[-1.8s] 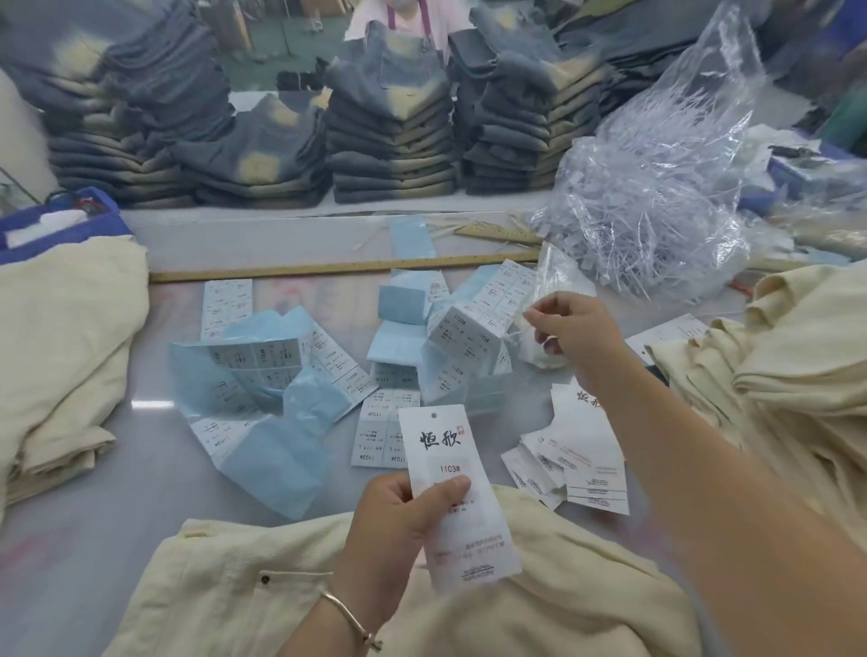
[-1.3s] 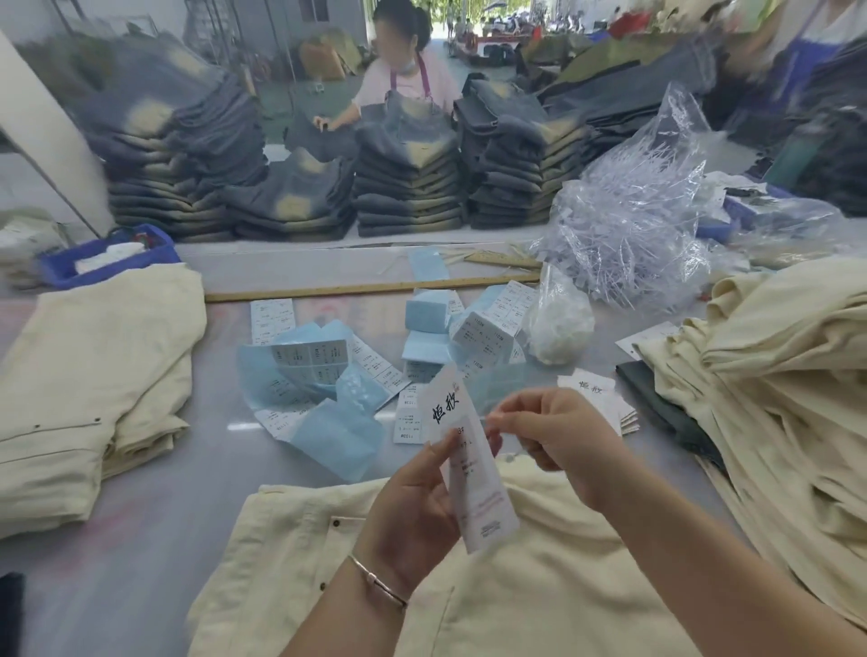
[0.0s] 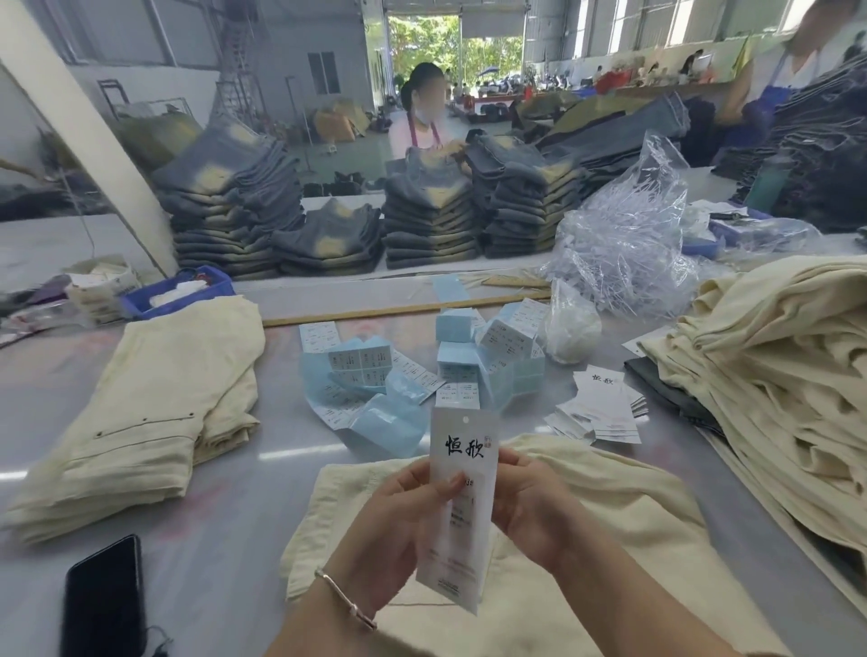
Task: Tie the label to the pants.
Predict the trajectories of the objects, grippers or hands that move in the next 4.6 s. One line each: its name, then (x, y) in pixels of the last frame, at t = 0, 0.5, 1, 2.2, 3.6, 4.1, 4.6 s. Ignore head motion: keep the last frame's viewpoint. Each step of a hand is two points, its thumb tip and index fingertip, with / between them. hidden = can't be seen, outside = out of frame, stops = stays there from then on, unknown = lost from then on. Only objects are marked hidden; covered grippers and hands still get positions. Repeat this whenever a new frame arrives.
white hang tag: (459, 508) (511, 516) (600, 519) (554, 530) (427, 525) (427, 525) (412, 545)
cream pants: (522, 562) (522, 562) (522, 562) (522, 562) (483, 531) (477, 531) (486, 533)
thin plastic tag fastener: hidden (503, 425) (555, 442) (453, 456) (315, 562) (312, 570) (352, 567)
left hand: (468, 477)/(482, 469) (510, 469)/(502, 444) (523, 442)/(562, 442) (433, 487)/(438, 485) (321, 589)/(328, 575) (316, 570)/(314, 590) (326, 554)/(322, 564)
right hand: (464, 470)/(453, 462) (513, 436)/(512, 433) (556, 449)/(566, 429) (474, 432)/(479, 437) (327, 588)/(322, 583) (341, 580)/(319, 578) (416, 624)/(401, 560)

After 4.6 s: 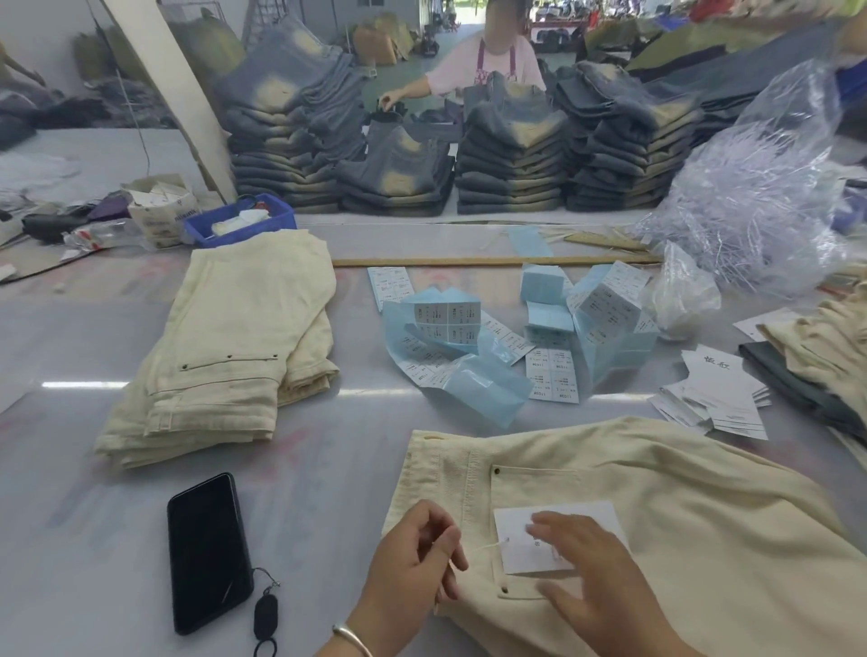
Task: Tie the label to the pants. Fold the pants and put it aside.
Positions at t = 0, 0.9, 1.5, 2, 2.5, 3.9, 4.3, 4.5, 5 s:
white hang tag: (558, 536) (554, 527) (518, 539) (512, 549) (513, 558) hidden hidden hidden hidden
cream pants: (637, 535) (637, 535) (637, 535) (637, 535) (637, 535) hidden hidden outside outside
thin plastic tag fastener: (481, 546) (483, 528) (487, 509) (482, 512) (486, 521) hidden hidden hidden hidden
left hand: (450, 529)/(448, 539) (468, 532)/(469, 541) (487, 509)/(484, 519) (480, 511)/(478, 520) (483, 525)/(470, 517) unknown
right hand: (541, 609)/(526, 542) (502, 539)/(498, 521) (487, 515)/(490, 517) (484, 518)/(485, 518) (487, 525)/(489, 525) unknown

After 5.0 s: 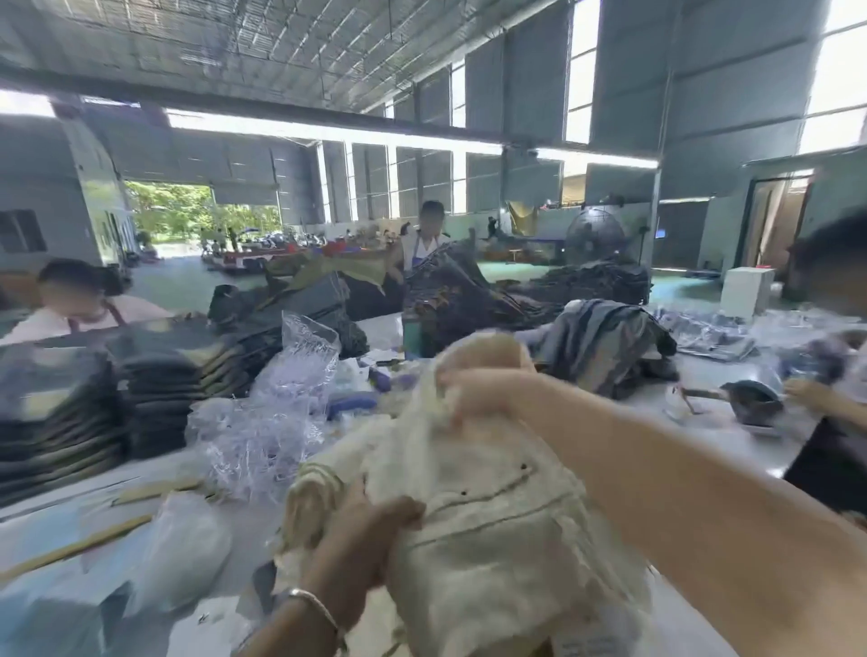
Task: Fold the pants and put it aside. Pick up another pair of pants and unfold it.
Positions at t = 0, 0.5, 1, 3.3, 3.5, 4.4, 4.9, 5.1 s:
white hang tag: hidden (640, 586) (586, 630) hidden hidden hidden hidden hidden
cream pants: (481, 494) (455, 432) (475, 511) hidden hidden hidden hidden hidden
left hand: (429, 508)/(410, 465) (391, 410)/(372, 313) (395, 452)/(358, 402) unknown
right hand: (430, 431)/(444, 404) (480, 291)/(441, 262) (473, 384)/(438, 374) unknown

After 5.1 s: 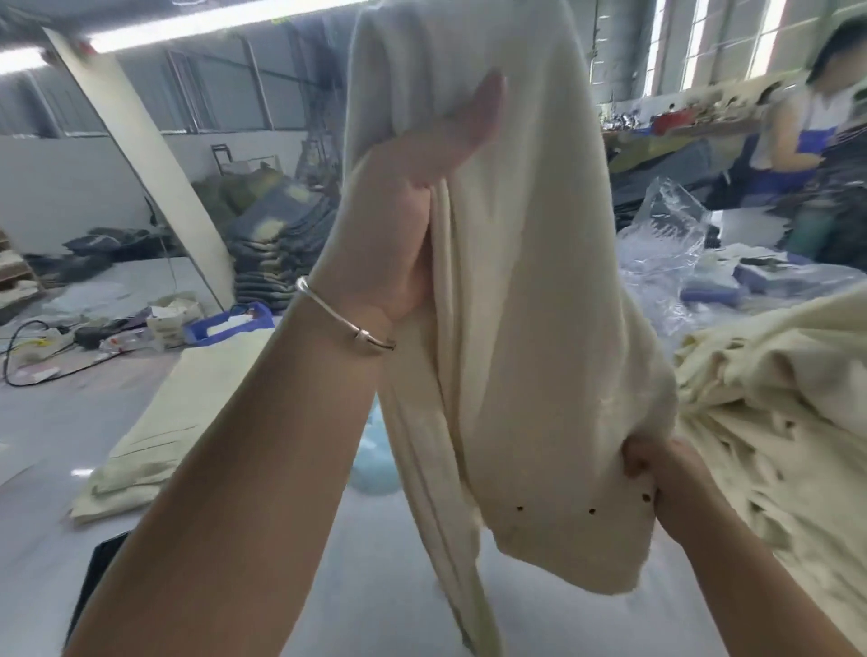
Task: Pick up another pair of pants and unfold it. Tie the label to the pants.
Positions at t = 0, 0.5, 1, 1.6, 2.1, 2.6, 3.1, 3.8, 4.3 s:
cream pants: (522, 312) (500, 512) (421, 536) (410, 614) (409, 607) (381, 588) (374, 590) (366, 588) (354, 587)
right hand: (630, 470)/(633, 456) (630, 473)/(637, 481) (447, 454)/(425, 447) (517, 608)/(520, 568) (537, 570)/(554, 556) (543, 588)/(544, 585) (566, 629)/(565, 630) (559, 645)/(553, 594) (548, 610)/(565, 633)

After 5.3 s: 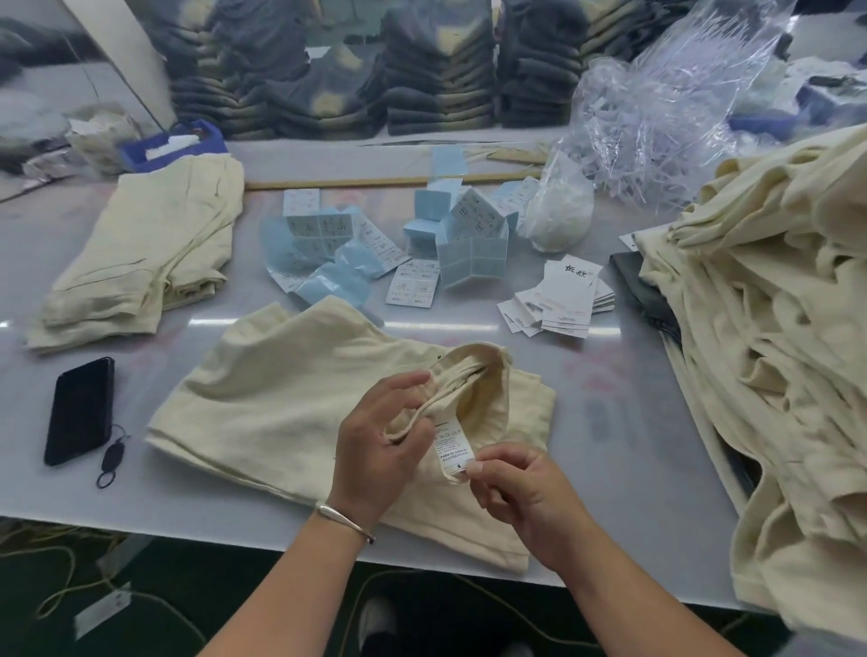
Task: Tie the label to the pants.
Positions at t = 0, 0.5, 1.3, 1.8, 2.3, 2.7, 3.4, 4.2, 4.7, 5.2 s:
cream pants: (345, 420) (346, 414) (417, 456) stops
blue-backed sticker sheet: (325, 253) (325, 253) (325, 253) (327, 252) (315, 239) (312, 243) (322, 248) (315, 261) stops
small white size sticker: hidden hidden hidden hidden (301, 204) (297, 200) (331, 181) (377, 257) (507, 279) (504, 286)
left hand: (428, 410)/(431, 401) (455, 417)/(447, 419) (284, 268)/(284, 256) (302, 222)/(293, 232) (292, 221)/(302, 219) (287, 219)/(296, 215) (268, 222)/(274, 235) (382, 256)/(374, 258) (507, 280)/(504, 285) (504, 285)/(502, 287)
right hand: (462, 473)/(458, 475) (486, 442)/(482, 429) (425, 356)/(408, 337) (342, 289)/(326, 279) (290, 221)/(300, 210) (294, 210)/(299, 215) (348, 178)/(338, 181) (394, 240)/(426, 235) (549, 299)/(570, 272) (558, 285)/(563, 291)

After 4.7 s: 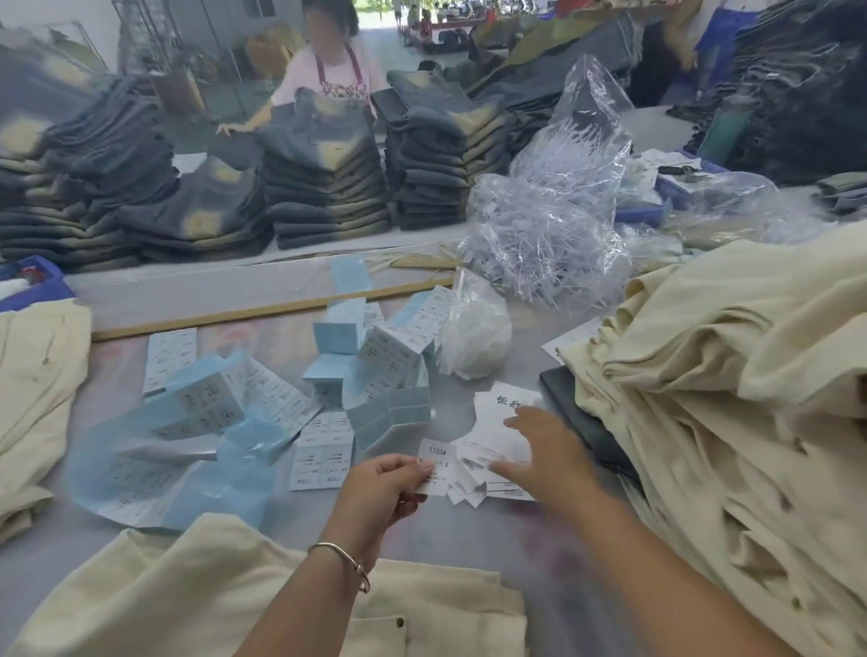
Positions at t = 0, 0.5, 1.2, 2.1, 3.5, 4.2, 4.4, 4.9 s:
small white size sticker: (435, 466) (433, 479) (416, 527) outside (324, 600) (352, 622) (359, 628) (351, 647)
white hang tag: (509, 427) (509, 433) (419, 495) (465, 490) (364, 574) (382, 568) (386, 582) (369, 626)
left hand: (436, 470)/(433, 473) (433, 479)/(430, 478) (402, 547)/(413, 527) outside (324, 593)/(271, 519) outside/(351, 643) outside/(356, 649) (370, 630)/(379, 616)
right hand: (488, 459)/(503, 415) (495, 439)/(501, 443) (466, 575)/(457, 562) (445, 520)/(421, 514) outside/(330, 524) (312, 621)/(400, 443) (332, 586)/(438, 429) (364, 540)/(399, 486)

